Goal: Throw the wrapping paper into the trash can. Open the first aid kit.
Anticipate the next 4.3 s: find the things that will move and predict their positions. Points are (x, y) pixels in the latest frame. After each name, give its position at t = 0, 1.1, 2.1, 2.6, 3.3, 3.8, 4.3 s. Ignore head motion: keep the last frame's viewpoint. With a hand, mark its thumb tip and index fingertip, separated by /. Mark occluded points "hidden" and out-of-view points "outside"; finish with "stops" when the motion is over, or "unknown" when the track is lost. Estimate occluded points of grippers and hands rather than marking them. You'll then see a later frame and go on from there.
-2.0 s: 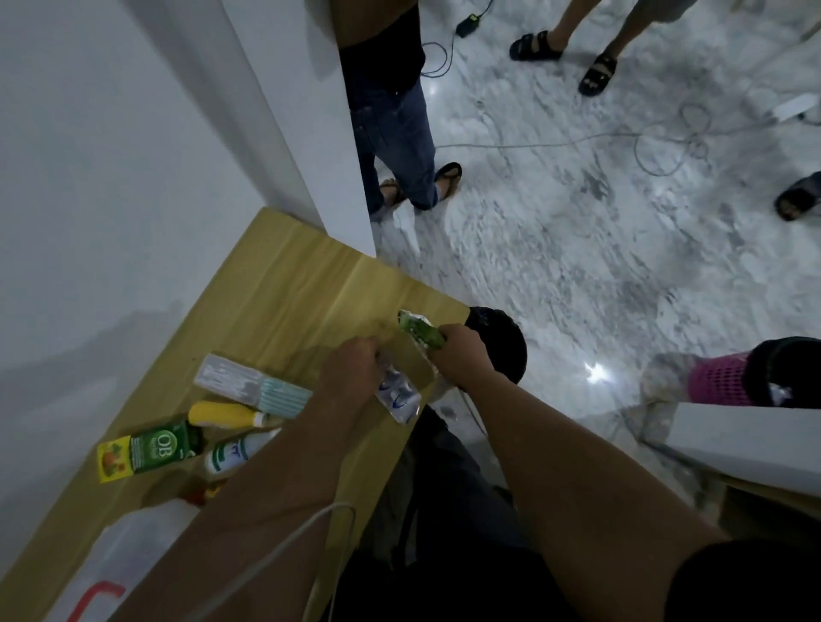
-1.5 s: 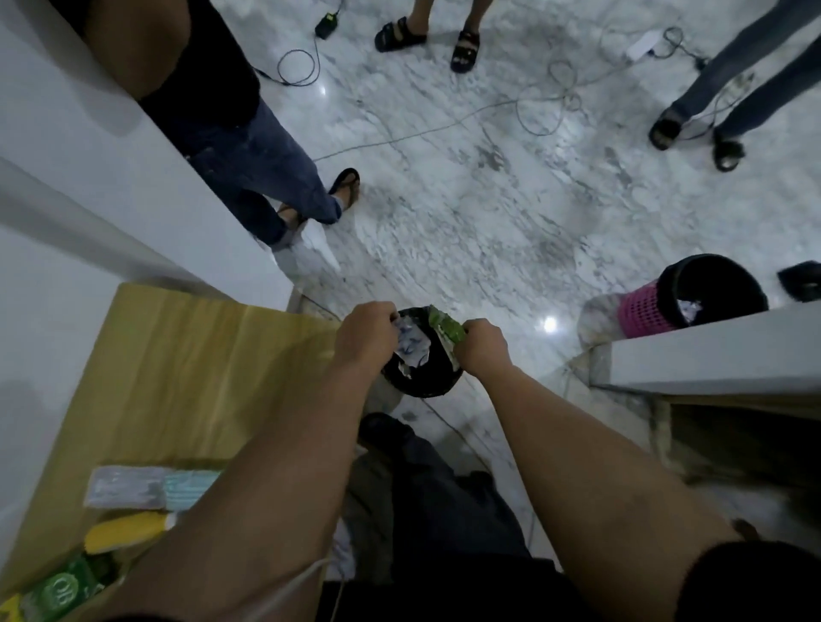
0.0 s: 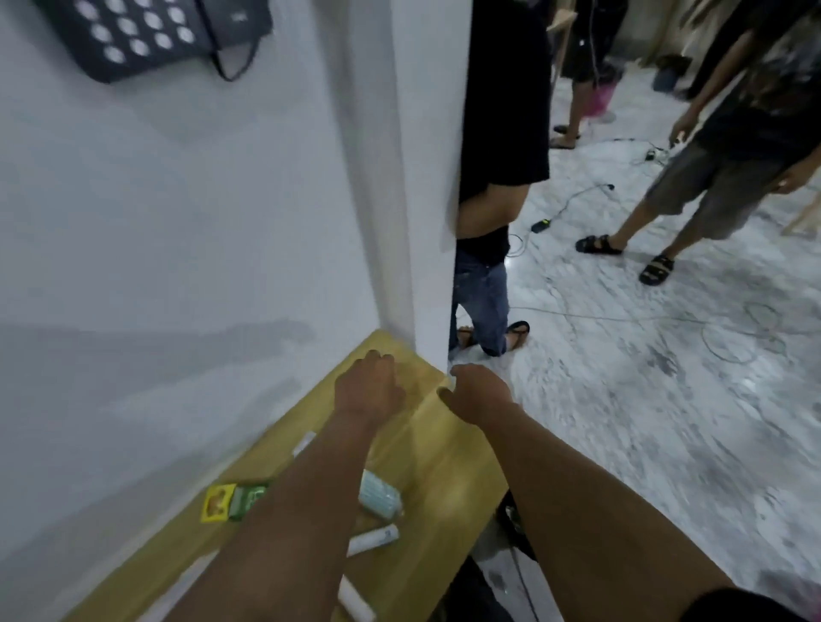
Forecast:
white first aid kit with red latch: (180, 590) (180, 590) outside outside outside outside outside
left hand: (400, 386)/(391, 369) (152, 580)/(114, 571) outside outside outside outside outside
right hand: (439, 388)/(454, 375) (213, 517)/(221, 480) outside outside outside outside (119, 592)/(164, 554)

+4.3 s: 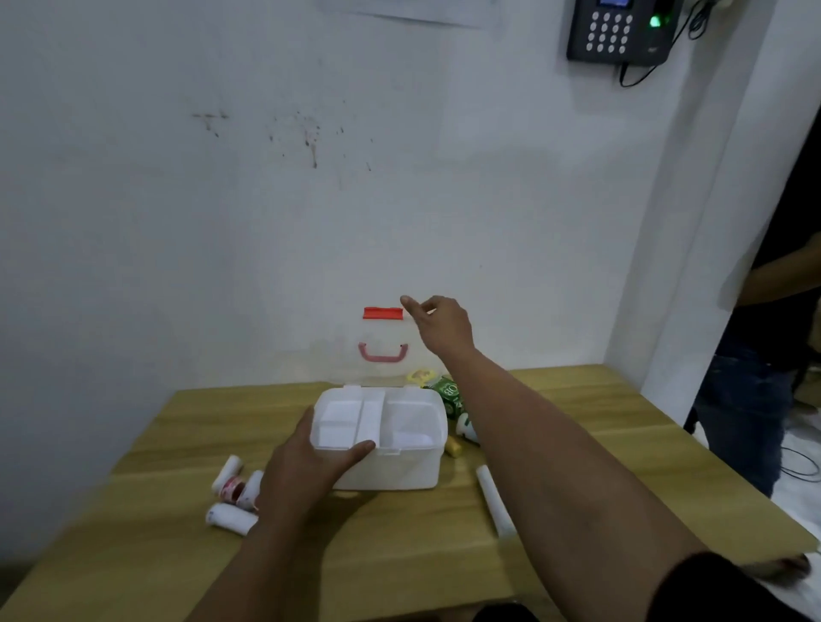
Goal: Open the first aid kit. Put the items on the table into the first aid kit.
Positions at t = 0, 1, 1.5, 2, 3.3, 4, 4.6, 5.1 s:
green and yellow medicine box: (441, 391) (436, 383) (452, 378) (446, 379) (400, 426) (394, 435) (400, 426) (400, 426)
right hand: (403, 295)/(417, 318) (442, 400)/(446, 386) (475, 383)/(470, 372) (467, 371)/(459, 356) (391, 403)/(400, 399) (376, 400)/(381, 384) (499, 350)/(503, 347) (506, 408)/(522, 401)

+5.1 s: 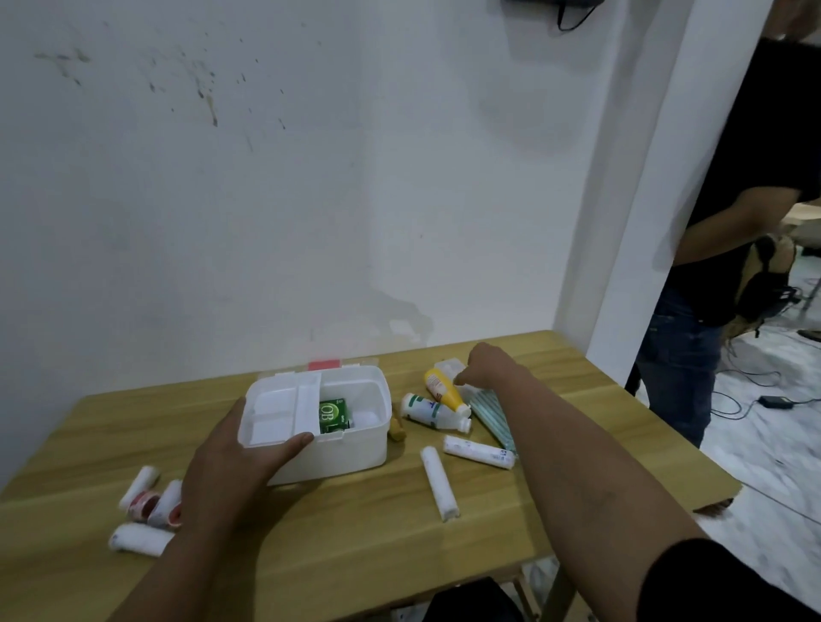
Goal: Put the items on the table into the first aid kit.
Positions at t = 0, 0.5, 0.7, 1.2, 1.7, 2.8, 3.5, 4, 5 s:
clear flat plastic packet: (452, 371) (449, 356) (434, 331) (348, 383) (331, 403) (323, 406) hidden hidden hidden
white bottle with green and blue label: (434, 413) (434, 413) (434, 413) (434, 413) (434, 413) (434, 413) (434, 413) (422, 424) (411, 417)
right hand: (453, 384)/(470, 376) (461, 372)/(468, 361) (441, 355)/(457, 337) (381, 391)/(374, 361) (337, 416)/(333, 380) (318, 377)/(320, 375) (436, 417)/(443, 397) (442, 433)/(440, 402) (435, 427)/(441, 403)

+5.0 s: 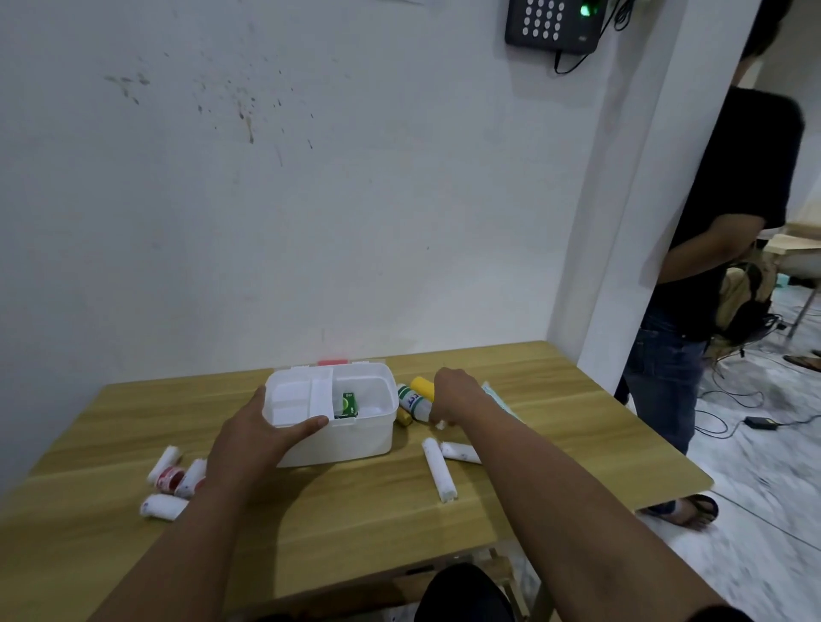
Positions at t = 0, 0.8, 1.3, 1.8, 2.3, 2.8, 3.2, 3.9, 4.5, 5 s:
pack of light blue face masks: (500, 403) (480, 379) (377, 393) (363, 404) hidden hidden hidden hidden hidden hidden
white bottle with green and blue label: (417, 405) (417, 404) (417, 404) (417, 404) (417, 404) (417, 404) (417, 404) (414, 403) (411, 403) (409, 378)
right hand: (436, 420)/(442, 398) (478, 397)/(493, 377) (379, 400)/(378, 369) (367, 412)/(363, 390) (353, 391)/(353, 390) (330, 398)/(338, 397) (332, 397)/(338, 382) (321, 391)/(329, 371) (433, 427)/(436, 401) (426, 360)/(430, 355)

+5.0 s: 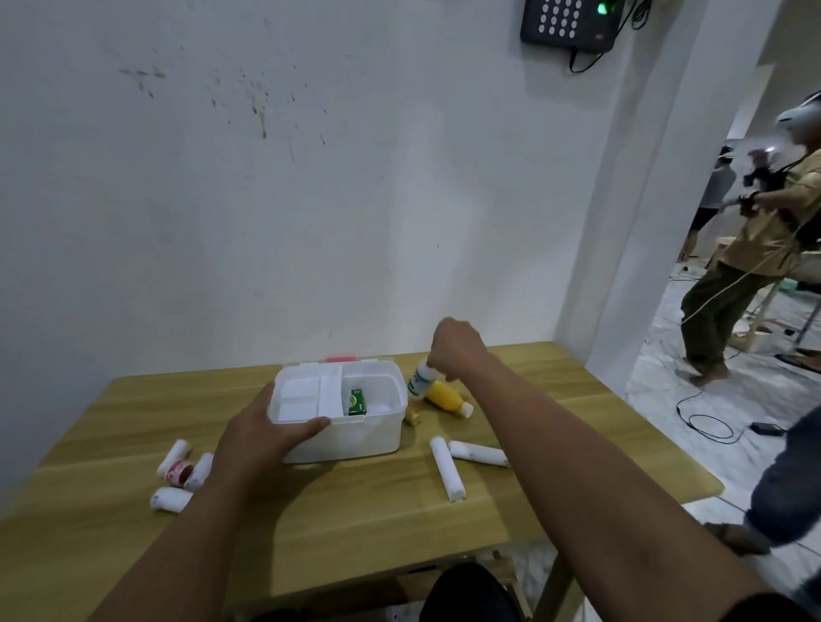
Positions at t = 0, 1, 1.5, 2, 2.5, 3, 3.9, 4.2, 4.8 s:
white bottle with green and blue label: (423, 377) (374, 380) stops
yellow bottle with white cap: (446, 398) (446, 398) (432, 394) (407, 337) (383, 398) stops
small yellow bottle with red cap: (412, 415) (412, 415) (412, 415) (412, 415) (412, 415) (413, 414) (367, 387) (367, 394) (368, 408)
right hand: (436, 359)/(439, 355) (399, 348)/(396, 343) (449, 411)/(456, 400) (415, 315)/(413, 305) (378, 391)/(383, 381) (411, 415)/(415, 406) (368, 383)/(368, 370) (371, 404)/(362, 392) (383, 352)/(385, 352)

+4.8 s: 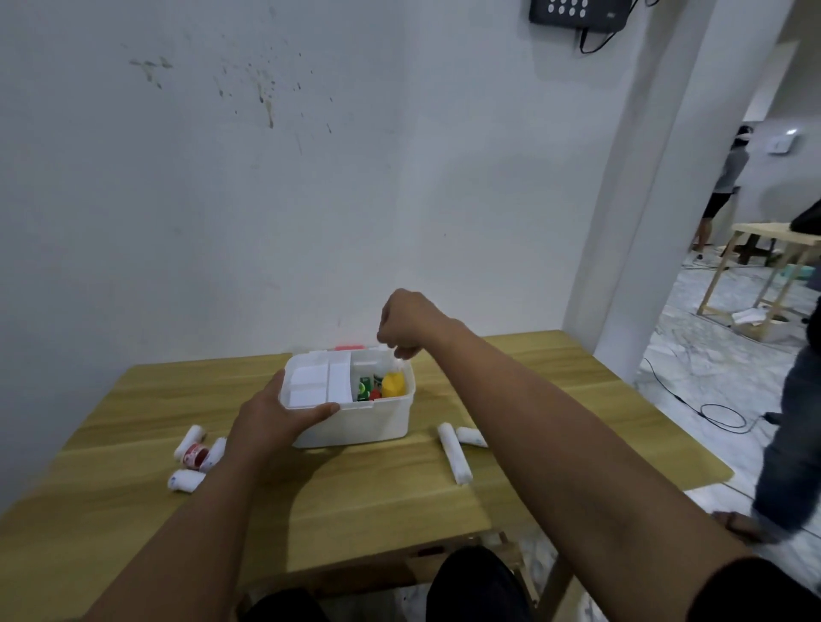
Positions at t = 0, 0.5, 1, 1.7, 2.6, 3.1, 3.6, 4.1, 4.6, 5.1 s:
long white bandage roll: (454, 453) (457, 454) (434, 355) (389, 360) (393, 372) hidden hidden hidden hidden hidden
long white bandage roll with print: (471, 437) (490, 450) (449, 364) (404, 350) hidden hidden hidden hidden hidden hidden
small white gauze roll: (214, 454) (214, 454) (214, 454) (214, 454) (214, 454) (214, 454) (214, 454) (216, 449) (227, 429) (295, 350)
left hand: (336, 408)/(299, 369) (338, 406)/(302, 372) (337, 406)/(301, 370) (337, 407)/(300, 371) (337, 407)/(299, 371) (337, 406)/(300, 369) (218, 403)/(208, 387) (223, 451)/(199, 453) (232, 424)/(212, 436) (299, 357)/(288, 348)
right hand: (391, 339)/(393, 339) (441, 450)/(478, 428) (421, 348)/(431, 336) (377, 359)/(398, 339) (378, 378)/(391, 364) (386, 366)/(392, 360) (367, 401)/(379, 354) (367, 400)/(383, 356) (370, 396)/(385, 345) (371, 396)/(388, 347)

